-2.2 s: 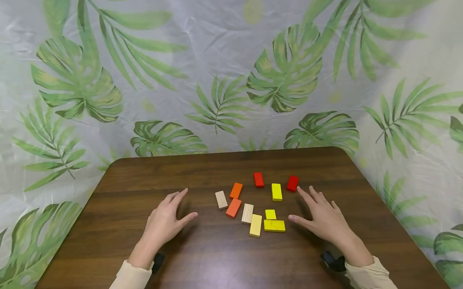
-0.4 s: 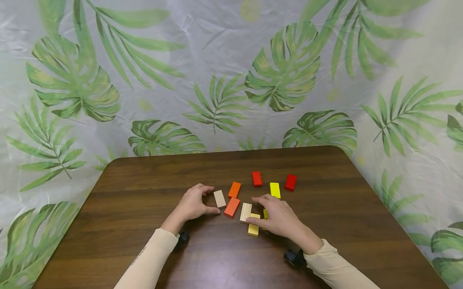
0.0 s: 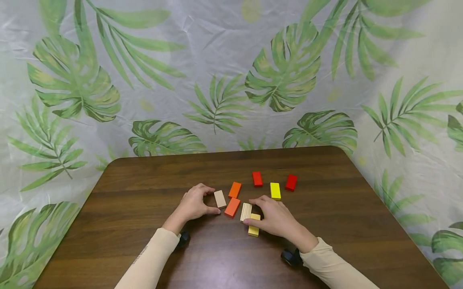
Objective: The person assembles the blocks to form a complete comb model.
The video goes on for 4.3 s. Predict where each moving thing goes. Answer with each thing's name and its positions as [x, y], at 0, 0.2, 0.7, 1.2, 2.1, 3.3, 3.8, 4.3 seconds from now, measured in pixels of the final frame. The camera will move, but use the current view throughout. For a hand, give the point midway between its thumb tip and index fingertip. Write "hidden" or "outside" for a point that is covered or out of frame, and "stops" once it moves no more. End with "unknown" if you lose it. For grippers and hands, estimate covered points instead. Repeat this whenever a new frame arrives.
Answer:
plain pale wooden block: [220, 199] [220, 199] [219, 198] [199, 191] [193, 192] stops
striped pale wooden block: [246, 212] [246, 212] [246, 212] [246, 212] [246, 212] [245, 212] [245, 209] [232, 206]
left hand: [223, 200] [224, 200] [222, 199] [204, 192] [197, 192] stops
right hand: [251, 210] [251, 210] [250, 210] [250, 211] [250, 211] [252, 213] [252, 209] [241, 206]

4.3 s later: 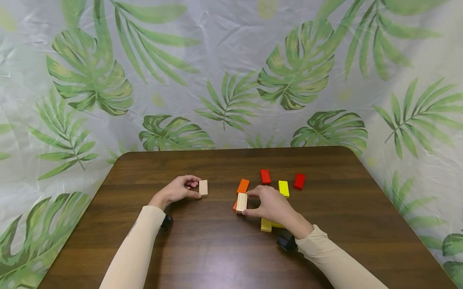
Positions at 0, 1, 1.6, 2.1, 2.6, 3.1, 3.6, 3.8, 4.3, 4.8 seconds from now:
striped pale wooden block: [242, 202] [214, 205] [209, 205] [205, 204] stops
right hand: [250, 203] [222, 205] [216, 205] [213, 203] stops

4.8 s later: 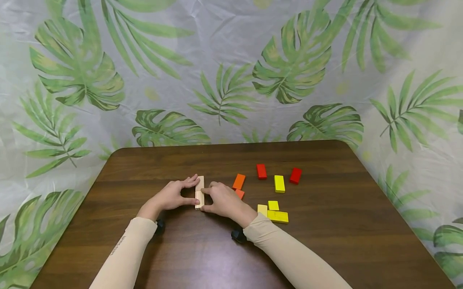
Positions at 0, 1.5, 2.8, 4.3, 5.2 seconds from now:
coral orange block: [239, 195] [239, 195] [236, 198] [224, 205] [212, 218]
right hand: [206, 199] [235, 194] [244, 201] [232, 204] [220, 217]

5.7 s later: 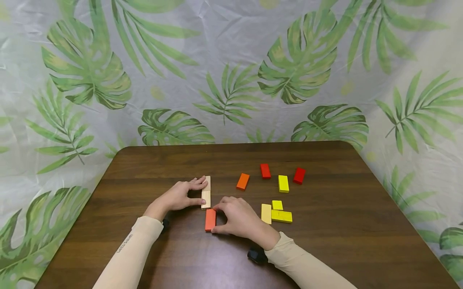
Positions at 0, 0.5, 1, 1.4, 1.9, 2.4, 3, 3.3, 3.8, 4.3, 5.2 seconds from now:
right hand: [218, 218] [214, 217] [213, 217] [212, 217] [213, 217] [212, 218] [213, 218] [213, 218] [215, 217] [242, 200] [282, 198]

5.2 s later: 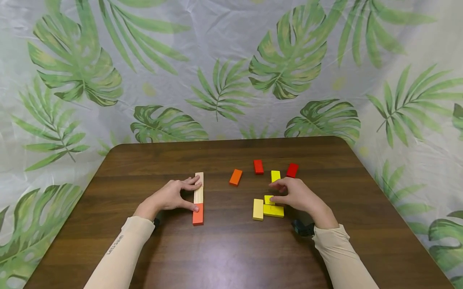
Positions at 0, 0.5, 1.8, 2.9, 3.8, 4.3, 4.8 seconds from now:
small square yellow block: [269, 200] [269, 200] [268, 196] [267, 189] [241, 203] [226, 215] [213, 225]
right hand: [274, 194] [276, 196] [276, 196] [275, 191] [249, 204] [235, 216] [222, 227]

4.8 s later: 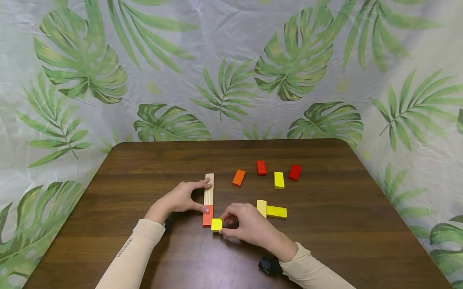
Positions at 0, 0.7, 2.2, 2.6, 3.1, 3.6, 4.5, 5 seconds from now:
small square yellow block: [216, 225] [209, 229] stops
right hand: [226, 227] [219, 230] [217, 231] [217, 232] [217, 233] [226, 222] [257, 205] [264, 203]

